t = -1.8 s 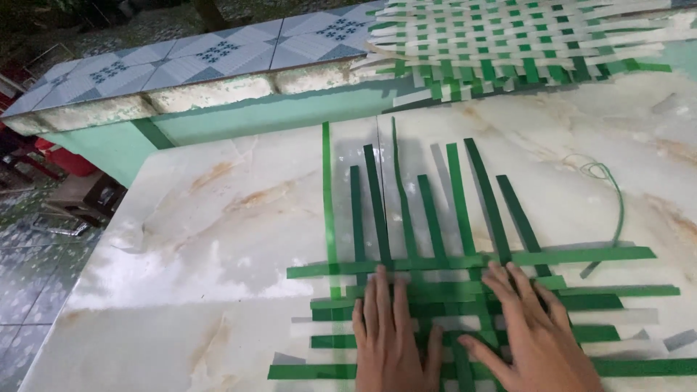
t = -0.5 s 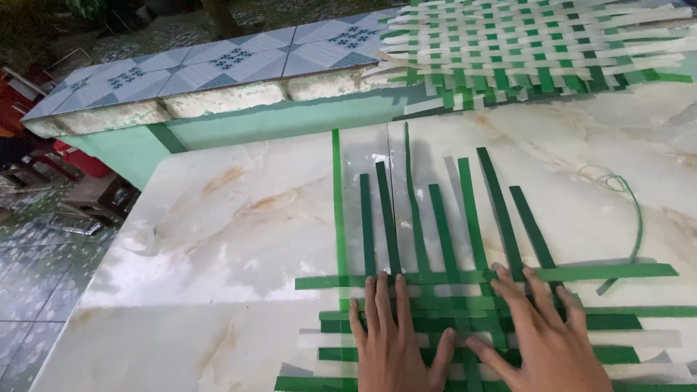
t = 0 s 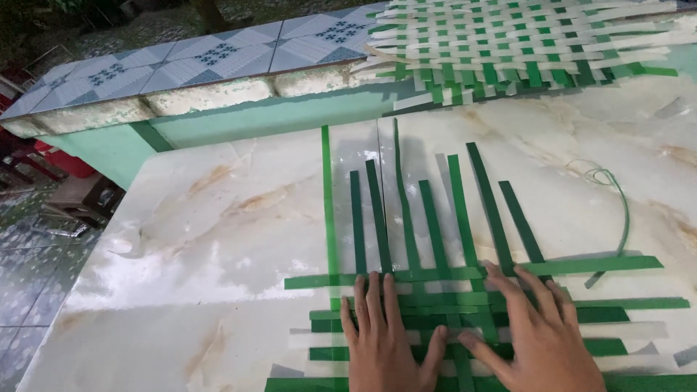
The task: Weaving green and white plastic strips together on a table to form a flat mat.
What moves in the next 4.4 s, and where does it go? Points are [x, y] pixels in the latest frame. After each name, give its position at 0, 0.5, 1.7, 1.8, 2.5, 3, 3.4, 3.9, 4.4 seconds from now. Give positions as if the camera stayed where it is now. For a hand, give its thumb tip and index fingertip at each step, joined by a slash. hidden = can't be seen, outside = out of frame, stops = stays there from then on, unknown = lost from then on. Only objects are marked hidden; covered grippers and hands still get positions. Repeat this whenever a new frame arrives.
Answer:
right hand: [462, 335]/[486, 276] [449, 334]/[485, 258] [453, 340]/[494, 259] stops

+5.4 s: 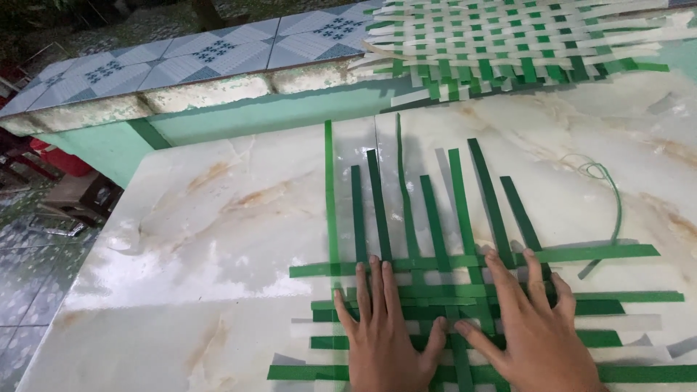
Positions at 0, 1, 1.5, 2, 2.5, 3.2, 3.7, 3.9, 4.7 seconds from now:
right hand: [458, 325]/[484, 250] [457, 327]/[484, 256] [454, 329]/[484, 255] [454, 332]/[486, 253] [459, 323]/[488, 251] [461, 328]/[485, 265] [458, 325]/[485, 269] [455, 324]/[485, 255] [461, 324]/[491, 254]

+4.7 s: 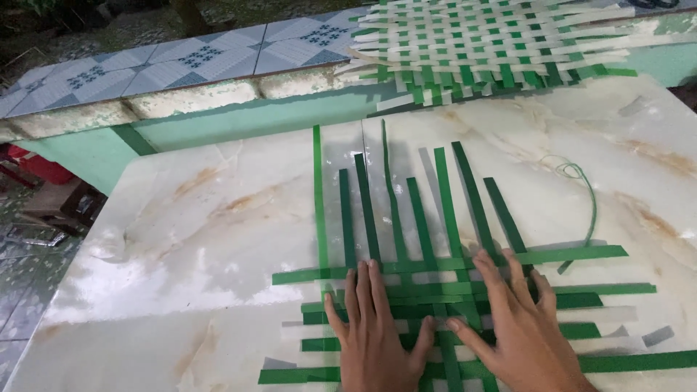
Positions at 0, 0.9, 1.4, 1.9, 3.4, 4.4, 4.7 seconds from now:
left hand: [434, 315]/[373, 261] [217, 285]/[280, 319] [240, 273]/[288, 333] [255, 255]/[296, 317] [260, 251]/[305, 311] [277, 257]/[309, 322] [288, 260]/[315, 330]
right hand: [448, 321]/[476, 253] [656, 219]/[632, 278] [628, 221]/[592, 279] [609, 220]/[576, 283] [582, 222]/[553, 281] [575, 222]/[542, 285] [590, 220]/[558, 284]

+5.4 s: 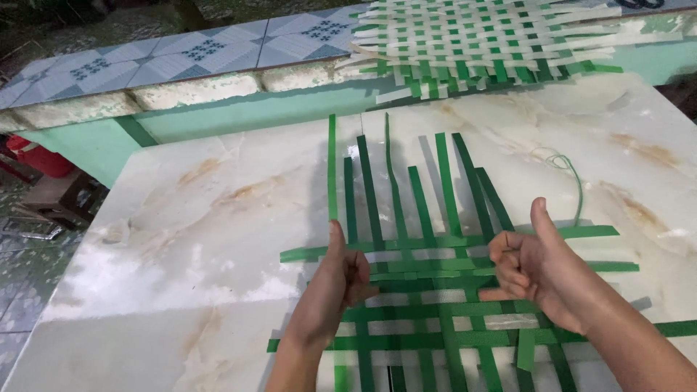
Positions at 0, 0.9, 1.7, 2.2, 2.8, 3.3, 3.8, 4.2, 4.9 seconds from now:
left hand: [335, 221]/[360, 282] [340, 220]/[359, 280] [361, 243]/[386, 256] [411, 336]/[404, 302] [410, 340]/[416, 301] [406, 338]/[422, 298] [419, 341]/[436, 296] [414, 338]/[433, 292] [416, 309]/[422, 256]
right hand: [540, 195]/[496, 261] [522, 196]/[484, 261] [524, 230]/[493, 275] [495, 338]/[474, 304] [501, 348]/[456, 297] [509, 350]/[451, 293] [477, 357]/[464, 226] [478, 368]/[448, 228] [467, 362]/[447, 230]

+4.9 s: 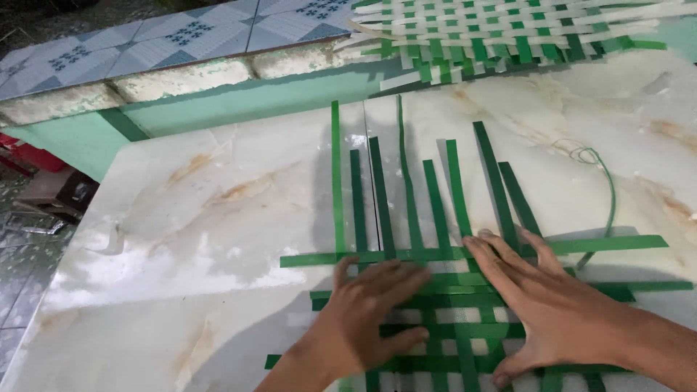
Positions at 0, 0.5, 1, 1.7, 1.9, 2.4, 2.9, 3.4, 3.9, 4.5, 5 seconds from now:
left hand: [425, 336]/[431, 273] [442, 340]/[419, 230] [437, 352]/[428, 235] [443, 351]/[426, 243] [444, 352]/[429, 249] [446, 352]/[427, 249] [447, 360]/[429, 250] [425, 355]/[403, 247] [376, 352]/[352, 247] [399, 341]/[378, 238] [406, 339]/[395, 244]
right hand: [482, 388]/[460, 238] [492, 388]/[454, 239] [489, 390]/[453, 238] [488, 389]/[445, 244] [487, 388]/[446, 244] [487, 386]/[439, 246] [497, 391]/[443, 247] [526, 363]/[498, 207] [525, 334]/[512, 214] [519, 330]/[500, 212] [513, 332]/[489, 221]

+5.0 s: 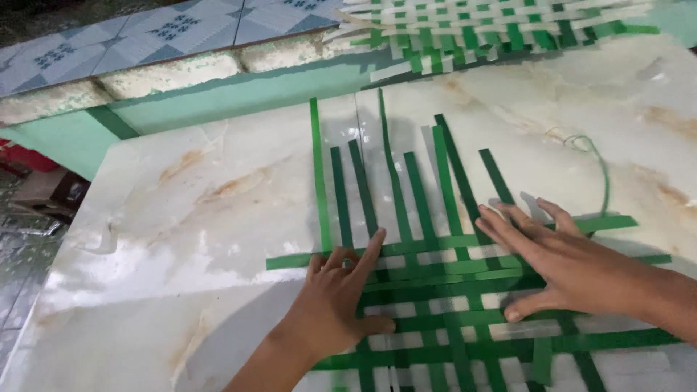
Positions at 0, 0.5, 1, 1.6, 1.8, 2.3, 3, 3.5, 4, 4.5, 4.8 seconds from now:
left hand: [397, 327]/[385, 233] [398, 327]/[396, 238] [399, 327]/[395, 239] [395, 330]/[395, 246] [398, 331]/[387, 240] [337, 313]/[330, 227] [355, 316]/[334, 223] [363, 314]/[348, 231] stops
right hand: [504, 319]/[480, 209] [497, 319]/[479, 208] [497, 320]/[480, 208] [498, 320]/[481, 208] [500, 320]/[481, 202] [552, 264]/[537, 161] [544, 288]/[523, 190] [533, 294]/[506, 196] [533, 304]/[503, 188] stops

